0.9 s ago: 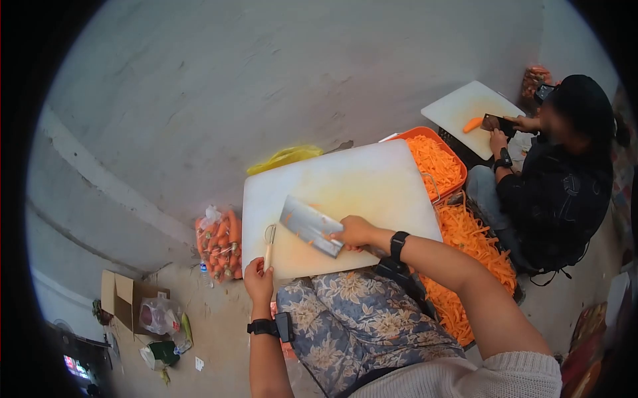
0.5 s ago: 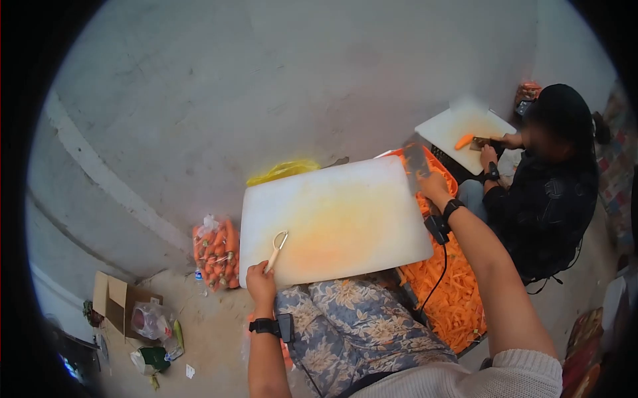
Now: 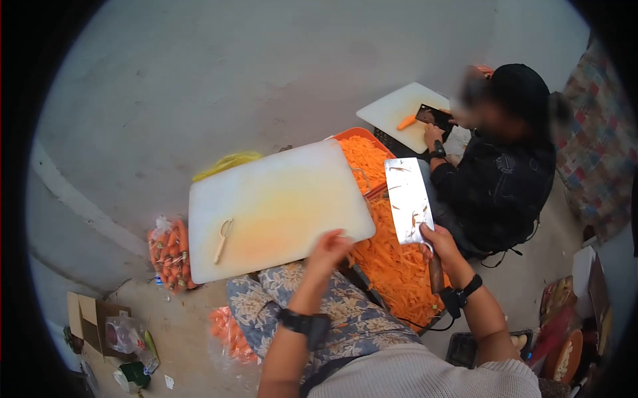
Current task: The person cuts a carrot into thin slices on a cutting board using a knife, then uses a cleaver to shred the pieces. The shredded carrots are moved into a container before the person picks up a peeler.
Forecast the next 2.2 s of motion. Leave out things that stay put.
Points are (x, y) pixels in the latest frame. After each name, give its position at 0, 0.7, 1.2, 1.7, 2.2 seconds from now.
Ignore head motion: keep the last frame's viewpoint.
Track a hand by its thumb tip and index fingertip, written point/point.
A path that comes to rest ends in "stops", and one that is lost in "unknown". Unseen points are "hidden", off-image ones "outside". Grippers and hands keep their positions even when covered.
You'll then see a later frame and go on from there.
steel cleaver: (410, 204) (429, 261) (432, 275) (429, 261) (425, 276)
left hand: (350, 242)/(342, 232) (432, 274)/(426, 264) (401, 232)/(393, 230) (450, 298)/(451, 268) (435, 270)/(428, 240)
right hand: (422, 224)/(418, 234) (449, 278)/(440, 291) (452, 291)/(443, 304) (460, 268)/(434, 285) (457, 278)/(433, 293)

